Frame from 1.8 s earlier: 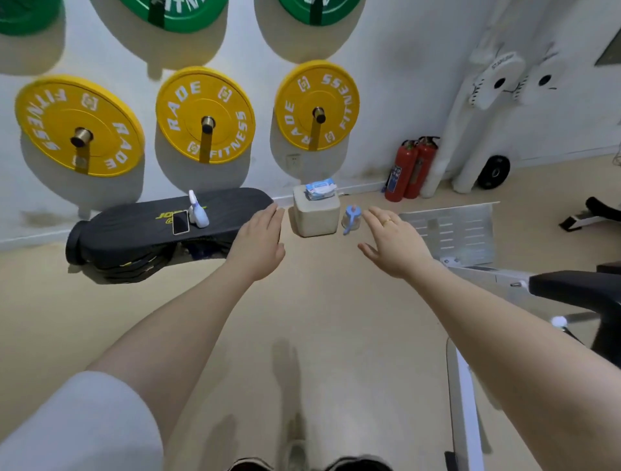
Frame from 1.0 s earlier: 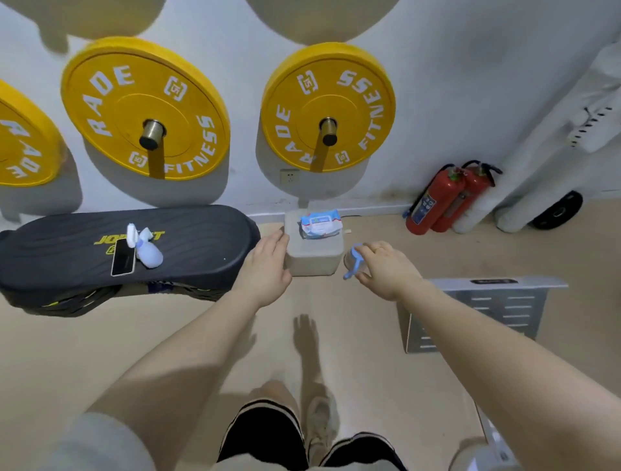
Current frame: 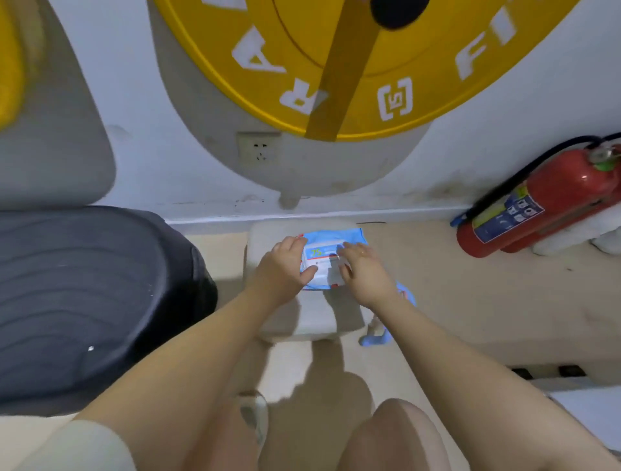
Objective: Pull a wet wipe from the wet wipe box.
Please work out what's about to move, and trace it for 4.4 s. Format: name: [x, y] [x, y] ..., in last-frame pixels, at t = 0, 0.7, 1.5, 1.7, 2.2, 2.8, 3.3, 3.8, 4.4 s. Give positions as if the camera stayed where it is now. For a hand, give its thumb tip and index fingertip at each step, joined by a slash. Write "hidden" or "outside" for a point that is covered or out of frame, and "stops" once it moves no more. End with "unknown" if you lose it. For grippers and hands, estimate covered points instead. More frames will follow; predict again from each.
white wet wipe: hidden hidden hidden hidden [324, 264] [348, 256] [346, 259] [348, 255] [340, 256]
left hand: [319, 265]/[305, 240] [304, 279]/[298, 252] [302, 282]/[311, 255] [302, 289]/[307, 270] [305, 281]/[309, 268] [316, 276]/[315, 259] [332, 266]/[329, 243] [338, 258]/[334, 244] [327, 261]/[325, 266]
right hand: [343, 264]/[339, 250] [341, 228]/[347, 224] [335, 260]/[330, 256] [332, 257]/[331, 254] [333, 257]/[333, 255] [362, 252]/[363, 256] [356, 252]/[355, 256] [354, 252]/[354, 246] [359, 259]/[355, 260]

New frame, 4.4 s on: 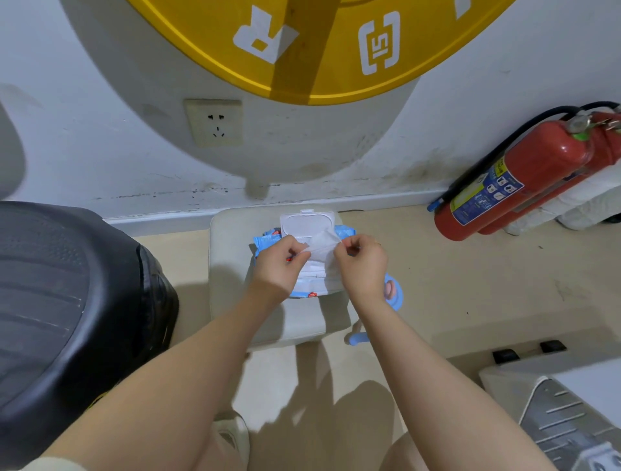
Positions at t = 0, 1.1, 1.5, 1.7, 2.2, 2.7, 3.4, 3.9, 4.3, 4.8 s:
blue and white wet wipe pack: [306, 265] [310, 252] [288, 249] [285, 251] [290, 254] [306, 264] [307, 267] [299, 246] [306, 232] [299, 233]
white wet wipe: [321, 245] [346, 254] [317, 255] [311, 250] [294, 254] [315, 276] [347, 275] [333, 242] [352, 231] hidden
left hand: [306, 252]/[305, 258] [297, 256]/[303, 231] [310, 260]/[281, 195] [304, 244]/[265, 186] [271, 239]/[270, 237] [301, 241]/[300, 224] [294, 322]/[306, 277] [306, 257]/[309, 242] [338, 213]/[334, 206] unknown
right hand: [343, 247]/[338, 248] [376, 241]/[365, 237] [326, 258]/[317, 252] [318, 262]/[310, 247] [317, 273]/[288, 244] [333, 270]/[307, 238] [364, 260]/[349, 254] [351, 235]/[334, 222] [381, 228]/[370, 220] unknown

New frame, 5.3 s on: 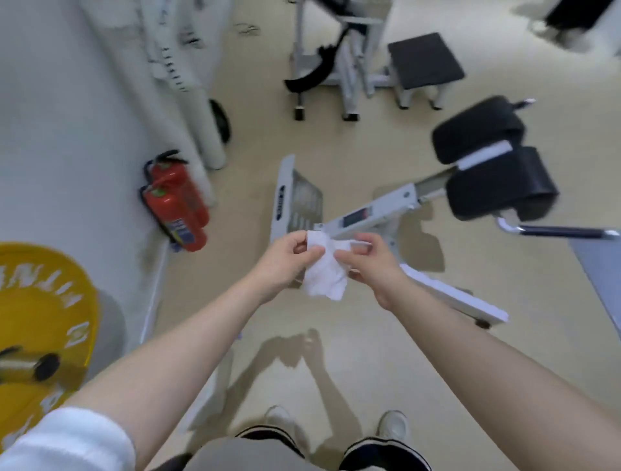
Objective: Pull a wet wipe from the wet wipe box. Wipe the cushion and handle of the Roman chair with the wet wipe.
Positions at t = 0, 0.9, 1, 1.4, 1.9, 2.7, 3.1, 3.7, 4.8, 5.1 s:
white wet wipe: [327, 265] outside outside outside outside [606, 100] [529, 118] [464, 192] [449, 188] [465, 203]
left hand: [319, 250]/[327, 248] outside outside outside outside [585, 121]/[571, 117] [518, 150]/[504, 154] [485, 188]/[471, 205] [485, 193]/[467, 201] [484, 193]/[469, 211]
right hand: [335, 254]/[349, 238] outside outside outside outside [603, 97]/[604, 98] [529, 113]/[526, 120] [461, 188]/[457, 195] [449, 182]/[447, 184] [467, 196]/[468, 208]

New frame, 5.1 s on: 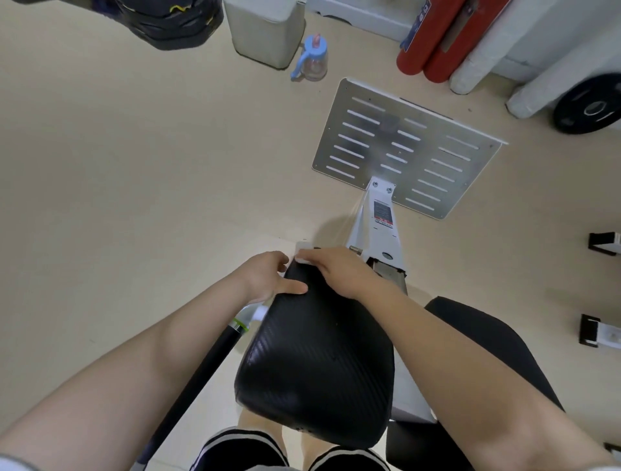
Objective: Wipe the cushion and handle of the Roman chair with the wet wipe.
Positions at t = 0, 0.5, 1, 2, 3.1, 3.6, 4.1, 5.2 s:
white wet wipe: [305, 251] [364, 294] [373, 286] [350, 273] [291, 278] [277, 307] [287, 318] [336, 320]
left hand: [307, 290]/[292, 265] [312, 285]/[295, 272] [321, 306]/[301, 286] [321, 309]/[309, 276] [273, 289]/[293, 286] [256, 284]/[274, 282] [281, 337]/[277, 297] [296, 339]/[282, 312]
right hand: [315, 260]/[295, 256] [379, 308]/[358, 297] [385, 303]/[364, 291] [351, 289]/[342, 281] [285, 296]/[282, 282] [266, 331]/[268, 303] [273, 352]/[278, 316] [322, 343]/[325, 331]

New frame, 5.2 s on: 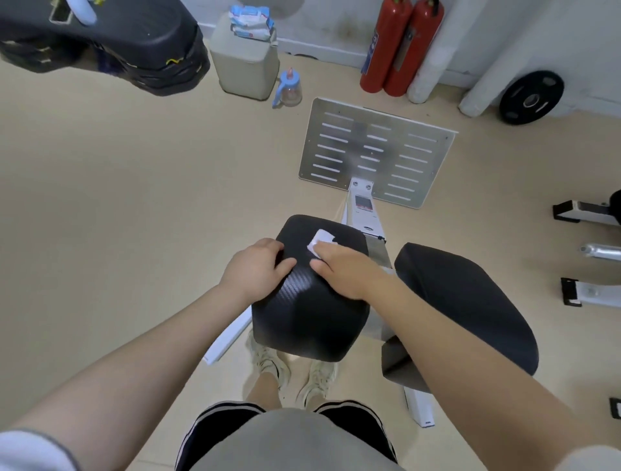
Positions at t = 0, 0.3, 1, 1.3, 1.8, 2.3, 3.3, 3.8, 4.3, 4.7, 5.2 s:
white wet wipe: [321, 243] [333, 255] [357, 249] [357, 279] [319, 268] [323, 270] [289, 295] [325, 314] [340, 302] [330, 328] [339, 323]
left hand: [293, 255]/[281, 245] [311, 284]/[285, 247] [324, 301]/[300, 248] [322, 306]/[297, 253] [273, 295]/[261, 264] [240, 303]/[271, 276] [247, 322]/[260, 267] [257, 329]/[260, 265] [273, 349]/[267, 297] [280, 351]/[269, 296] [262, 349]/[269, 306]
right hand: [312, 257]/[315, 256] [331, 276]/[324, 258] [349, 262]/[343, 246] [353, 307]/[346, 276] [305, 292]/[311, 279] [301, 290]/[316, 274] [255, 329]/[277, 296] [293, 348]/[312, 316] [333, 322]/[334, 304] [344, 341]/[327, 328] [336, 336]/[334, 325]

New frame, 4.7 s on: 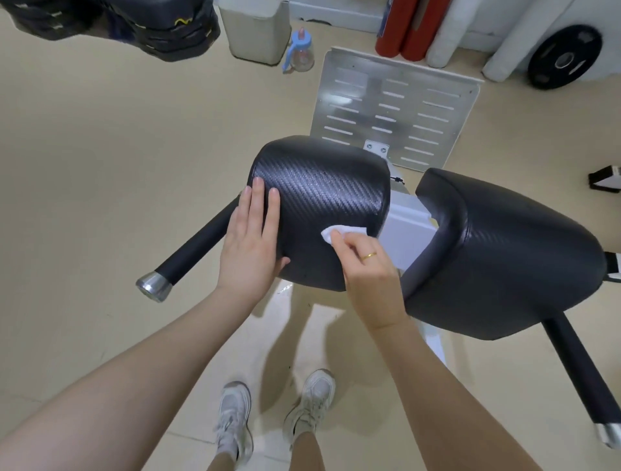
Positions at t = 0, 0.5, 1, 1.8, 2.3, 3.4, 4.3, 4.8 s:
white wet wipe: [343, 234] [354, 224] [338, 238] [314, 166] [299, 183] [308, 213] [280, 240] [265, 265]
left hand: [282, 271]/[270, 194] [262, 269]/[270, 207] [260, 271]/[269, 213] [272, 218]/[260, 154] [227, 215]/[259, 165] [216, 252]/[257, 193] [231, 272]/[259, 221] [239, 283]/[258, 226]
right hand: [359, 250]/[338, 232] [349, 241]/[347, 229] [340, 245]/[339, 243] [318, 183]/[313, 181] [297, 209]/[294, 191] [306, 229]/[304, 226] [284, 259]/[279, 251] [270, 278]/[264, 265]

